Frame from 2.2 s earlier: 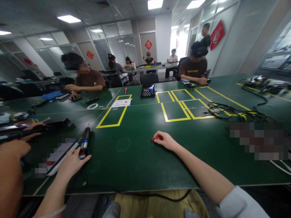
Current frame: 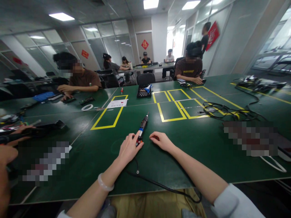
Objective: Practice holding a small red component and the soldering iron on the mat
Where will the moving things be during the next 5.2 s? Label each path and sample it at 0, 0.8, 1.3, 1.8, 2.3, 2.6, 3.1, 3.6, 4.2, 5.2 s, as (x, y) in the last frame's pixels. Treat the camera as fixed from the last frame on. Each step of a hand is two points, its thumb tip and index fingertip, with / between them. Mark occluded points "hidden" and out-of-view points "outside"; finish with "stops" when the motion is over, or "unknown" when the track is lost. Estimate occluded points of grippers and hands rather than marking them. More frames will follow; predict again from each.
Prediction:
black corded soldering iron with blue label: (142, 129) (88, 141) (84, 141) (82, 144) stops
left hand: (142, 142)/(139, 131) (87, 153)/(83, 145) (84, 155)/(80, 154) (134, 138)/(136, 137) (149, 137)/(150, 137) (150, 138)/(149, 143) (149, 138)/(149, 142) (149, 141)/(149, 141) (150, 142)/(149, 140) (84, 156)/(79, 149)

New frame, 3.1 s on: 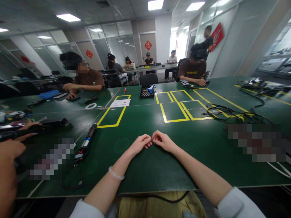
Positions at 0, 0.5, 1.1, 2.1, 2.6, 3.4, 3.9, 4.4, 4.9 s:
black corded soldering iron with blue label: (87, 142) (87, 142) (87, 142) (88, 141) (89, 141) (130, 131) (150, 129) stops
left hand: (152, 138)/(152, 142) (152, 141)/(152, 141) (153, 142)/(152, 140) (87, 153)/(83, 146) (92, 153)/(86, 146) (131, 145)/(128, 135) (150, 144)/(149, 131) (152, 143)/(149, 130) (150, 141)/(146, 130)

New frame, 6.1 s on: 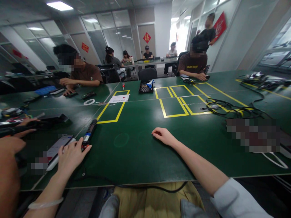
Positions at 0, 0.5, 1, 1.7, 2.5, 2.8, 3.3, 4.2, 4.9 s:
black corded soldering iron with blue label: (88, 134) (89, 136) (89, 136) (89, 136) (89, 136) (89, 136) (89, 136) (96, 134) (143, 125)
left hand: (89, 146)/(83, 139) (99, 140)/(96, 140) (151, 133)/(152, 127) (150, 134)/(151, 135) (151, 137)/(150, 135) (151, 137)/(150, 135) (112, 135)/(110, 129) (100, 145)/(93, 138) (145, 140)/(142, 129)

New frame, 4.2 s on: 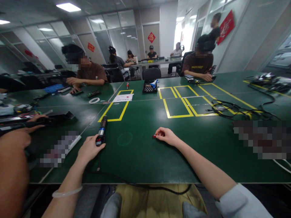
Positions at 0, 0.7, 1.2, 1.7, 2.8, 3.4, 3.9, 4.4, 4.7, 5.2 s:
black corded soldering iron with blue label: (101, 131) (148, 125) (156, 125) (156, 125) (157, 124) (129, 127) (91, 133) stops
left hand: (104, 143)/(98, 136) (149, 139)/(146, 129) (155, 140)/(153, 129) (156, 140)/(153, 127) (156, 137)/(154, 126) (128, 139)/(124, 129) (90, 145)/(85, 138) unknown

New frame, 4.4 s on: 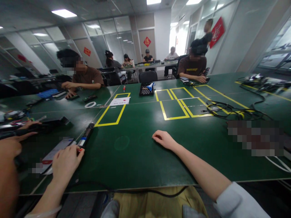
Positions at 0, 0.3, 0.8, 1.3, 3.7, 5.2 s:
black corded soldering iron with blue label: (85, 140) (84, 140) (84, 140) (84, 140) (82, 142) (148, 127)

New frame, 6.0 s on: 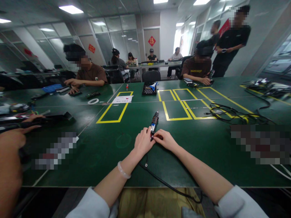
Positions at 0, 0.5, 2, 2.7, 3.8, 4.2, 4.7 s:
black corded soldering iron with blue label: (153, 126) (145, 128) (88, 134) stops
left hand: (154, 139)/(152, 127) (144, 140)/(142, 129) (110, 135)/(109, 135) (154, 136)/(155, 131) (154, 137)/(154, 138) stops

